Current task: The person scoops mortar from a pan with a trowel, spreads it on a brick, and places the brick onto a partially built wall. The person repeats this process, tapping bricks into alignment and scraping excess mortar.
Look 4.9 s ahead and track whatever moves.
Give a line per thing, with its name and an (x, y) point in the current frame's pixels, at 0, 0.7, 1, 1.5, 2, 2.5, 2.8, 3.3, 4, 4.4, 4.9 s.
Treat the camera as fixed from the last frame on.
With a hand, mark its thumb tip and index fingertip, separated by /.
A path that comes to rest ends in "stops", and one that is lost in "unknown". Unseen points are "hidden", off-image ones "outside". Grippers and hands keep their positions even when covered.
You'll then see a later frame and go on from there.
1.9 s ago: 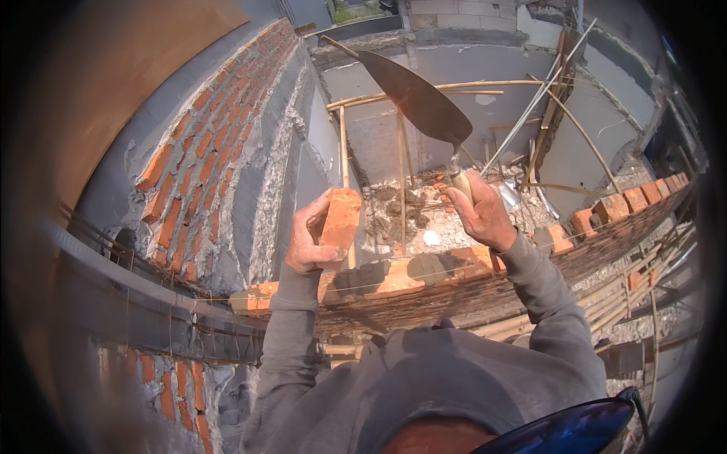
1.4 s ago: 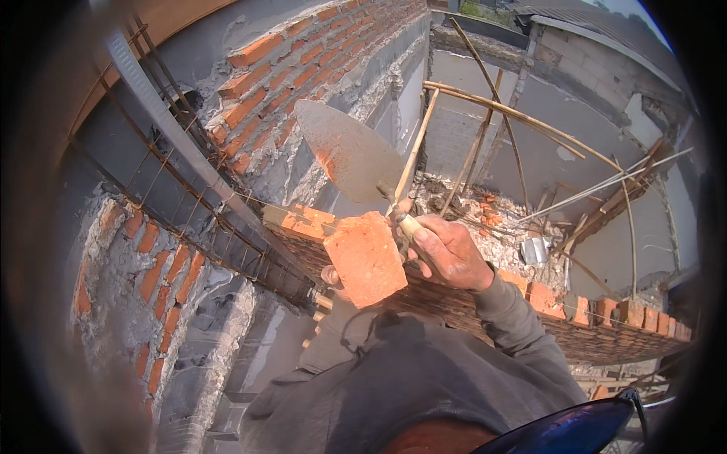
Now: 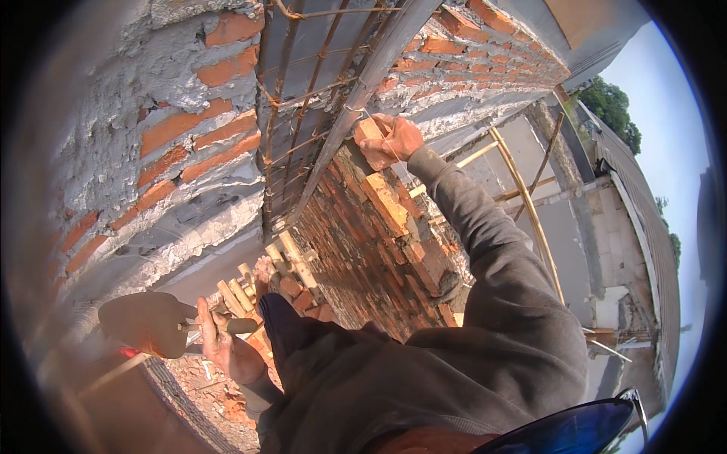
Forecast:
steel trowel with wooden handle: (157, 325) (198, 286) (232, 250) (225, 259) (187, 315) (199, 310) (192, 309) (214, 285) (509, 127) (407, 142) (392, 151)
orange half brick: (369, 134) (358, 146) (371, 152) (371, 152) (357, 146) (353, 142) (350, 144) (357, 149) (382, 156) (351, 145) (346, 144)
left hand: (220, 320)/(190, 302) (273, 314)/(258, 275) (341, 293)/(313, 239) (331, 301)/(296, 247) (252, 329)/(225, 305) (262, 328)/(237, 305) (258, 331)/(235, 306) (299, 322)/(266, 285) (385, 199)/(371, 171) (350, 170)/(347, 144) (351, 169)/(348, 147)
right hand: (367, 142)/(372, 123) (357, 143)/(367, 125) (413, 158)/(407, 137) (397, 168)/(408, 131) (355, 163)/(355, 134) (348, 156)/(348, 126) (346, 160)/(350, 136) (357, 135)/(373, 108) (503, 218)/(491, 205) (428, 190)/(429, 163) (416, 198)/(414, 176)

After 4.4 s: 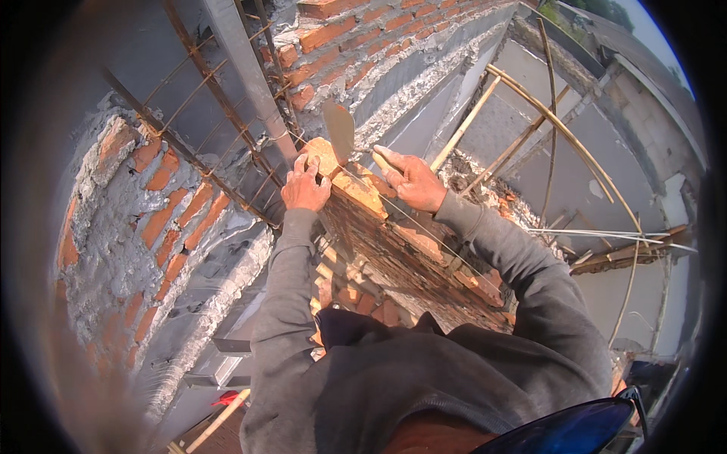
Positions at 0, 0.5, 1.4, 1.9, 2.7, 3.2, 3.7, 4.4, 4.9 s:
steel trowel with wooden handle: (341, 136) (339, 149) (364, 93) (420, 76) (459, 187) (389, 300) (376, 293) (355, 280) (350, 280)
left hand: (326, 179)/(314, 158) (326, 178)/(316, 161) (328, 186)/(316, 170) (327, 182)/(315, 163) (330, 182)/(322, 162) (305, 338)/(302, 337) (346, 331)/(331, 333) (336, 294)/(323, 294) (339, 309)/(326, 309)
right hand: (383, 169)/(374, 143) (381, 180)/(375, 159) (397, 156)/(392, 149) (351, 97)/(347, 91) (437, 263)/(422, 257) (402, 318)/(408, 313) (388, 310)/(392, 301) (370, 298)/(368, 289) (370, 304)/(373, 301)

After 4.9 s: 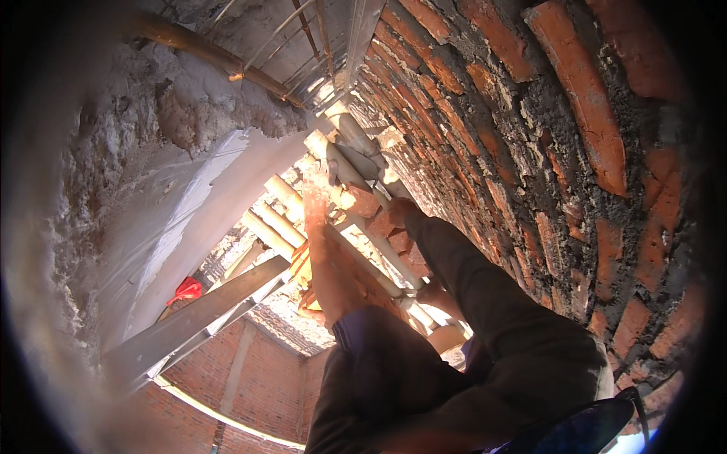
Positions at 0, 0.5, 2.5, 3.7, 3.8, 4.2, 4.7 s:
steel trowel with wooden handle: (360, 166) (380, 173) hidden hidden hidden hidden hidden
left hand: (337, 227)/(313, 218) (327, 343)/(298, 315) unknown
right hand: (387, 215)/(392, 210) (423, 242)/(417, 239) unknown

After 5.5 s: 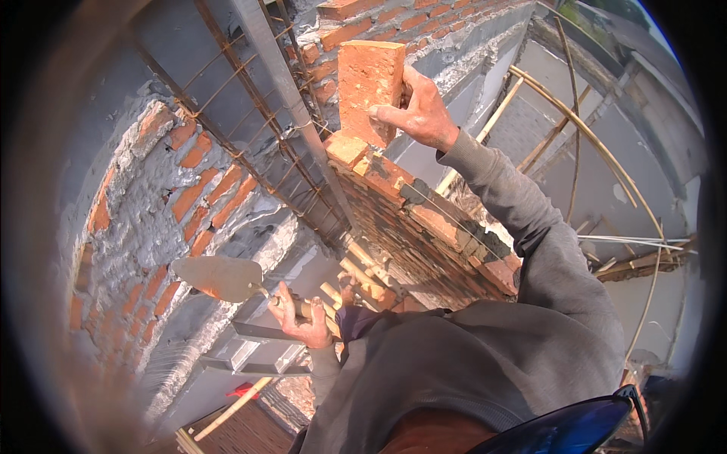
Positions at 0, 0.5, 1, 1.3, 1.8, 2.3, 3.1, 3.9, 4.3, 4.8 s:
steel trowel with wooden handle: (229, 278) (284, 237) (263, 249) (315, 225) (353, 202) (351, 196) (362, 196) (344, 146) (341, 151) (369, 170)
orange full brick: (370, 91) (327, 307) (343, 310) (335, 303) (323, 320) (334, 321) (333, 294) (313, 283) (325, 291) (339, 308)
left hand: (318, 299)/(284, 281) (304, 332)/(306, 280) (341, 321)/(327, 275) (339, 312)/(325, 273) (323, 325)/(309, 299) (333, 324)/(318, 302) (335, 296)/(326, 278) (313, 286)/(308, 272) (324, 293)/(320, 277) (337, 307)/(329, 288)
right hand: (372, 116)/(380, 93) (337, 311)/(338, 282) (343, 304)/(323, 295) (363, 268)/(358, 265) (370, 229)/(385, 243) (371, 231)/(385, 241) (393, 239)/(384, 246) (349, 173)/(346, 185) (351, 192)/(347, 203) (363, 210)/(358, 218)

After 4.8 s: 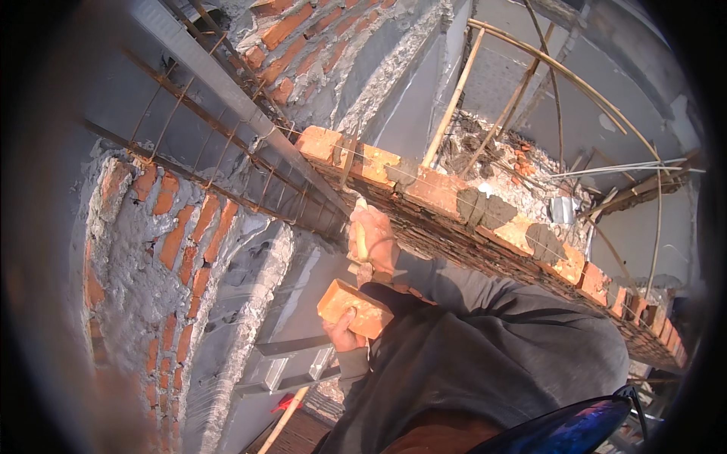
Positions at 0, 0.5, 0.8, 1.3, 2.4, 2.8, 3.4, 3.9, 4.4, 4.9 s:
steel trowel with wooden handle: (349, 161) (321, 148) (322, 137) (321, 146) (351, 213) (373, 234) (449, 265) (469, 285) (442, 375) (455, 393)
orange full brick: (354, 310) (341, 302) (344, 304) (350, 310) (359, 313) (359, 311) (369, 292) (443, 263) (503, 320) (549, 311)
left hand: (352, 310)/(339, 292) (339, 302)/(329, 286) (341, 303)/(331, 288) (347, 309)/(336, 292) (354, 311)/(345, 294) (352, 310)/(345, 293) (359, 291)/(357, 272) (439, 275)/(451, 257) (492, 330)/(512, 317) (545, 320)/(551, 315)
right hand: (354, 205)/(351, 215) (329, 188)/(327, 198) (324, 186)/(322, 196) (323, 184)/(322, 198) (349, 232)/(354, 220) (385, 257)/(384, 235) (456, 289)/(458, 279) (462, 321)/(467, 314) (423, 366)/(423, 366) (439, 387)/(435, 389)

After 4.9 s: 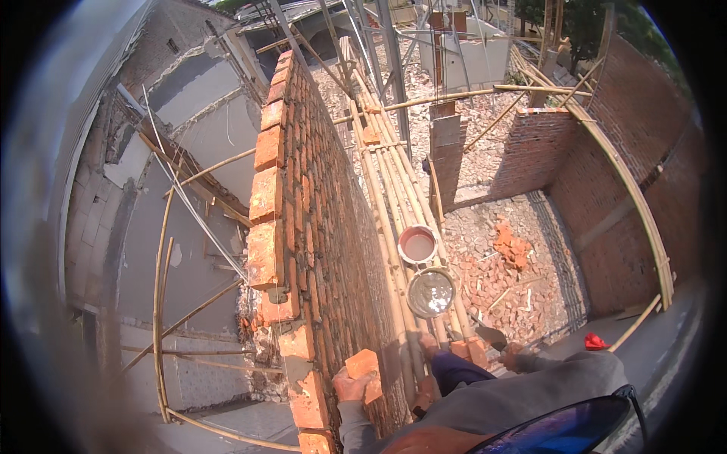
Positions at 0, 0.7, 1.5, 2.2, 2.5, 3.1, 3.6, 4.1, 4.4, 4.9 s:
steel trowel with wooden handle: (493, 337) (414, 285) (315, 305) (353, 321) (427, 303) (463, 282) (442, 299) stops
orange full brick: (363, 372) (362, 359) (373, 356) (372, 371) (372, 379) (371, 377) (392, 389) (416, 398) stops
left hand: (374, 372)/(364, 362) (365, 356)/(360, 349) (382, 358)/(377, 352) (377, 370)/(375, 361) (373, 377)/(372, 368) (367, 373)/(366, 366) (385, 382)/(386, 380) (409, 393)/(408, 392) stops
right hand: (497, 360)/(501, 362) (463, 304)/(458, 300) (360, 295)/(380, 285) (411, 328)/(411, 318) (463, 320)/(466, 312) (477, 309)/(482, 300) (455, 319)/(458, 313) (442, 329)/(447, 322) (446, 325)/(451, 321) (451, 322)/(450, 317)

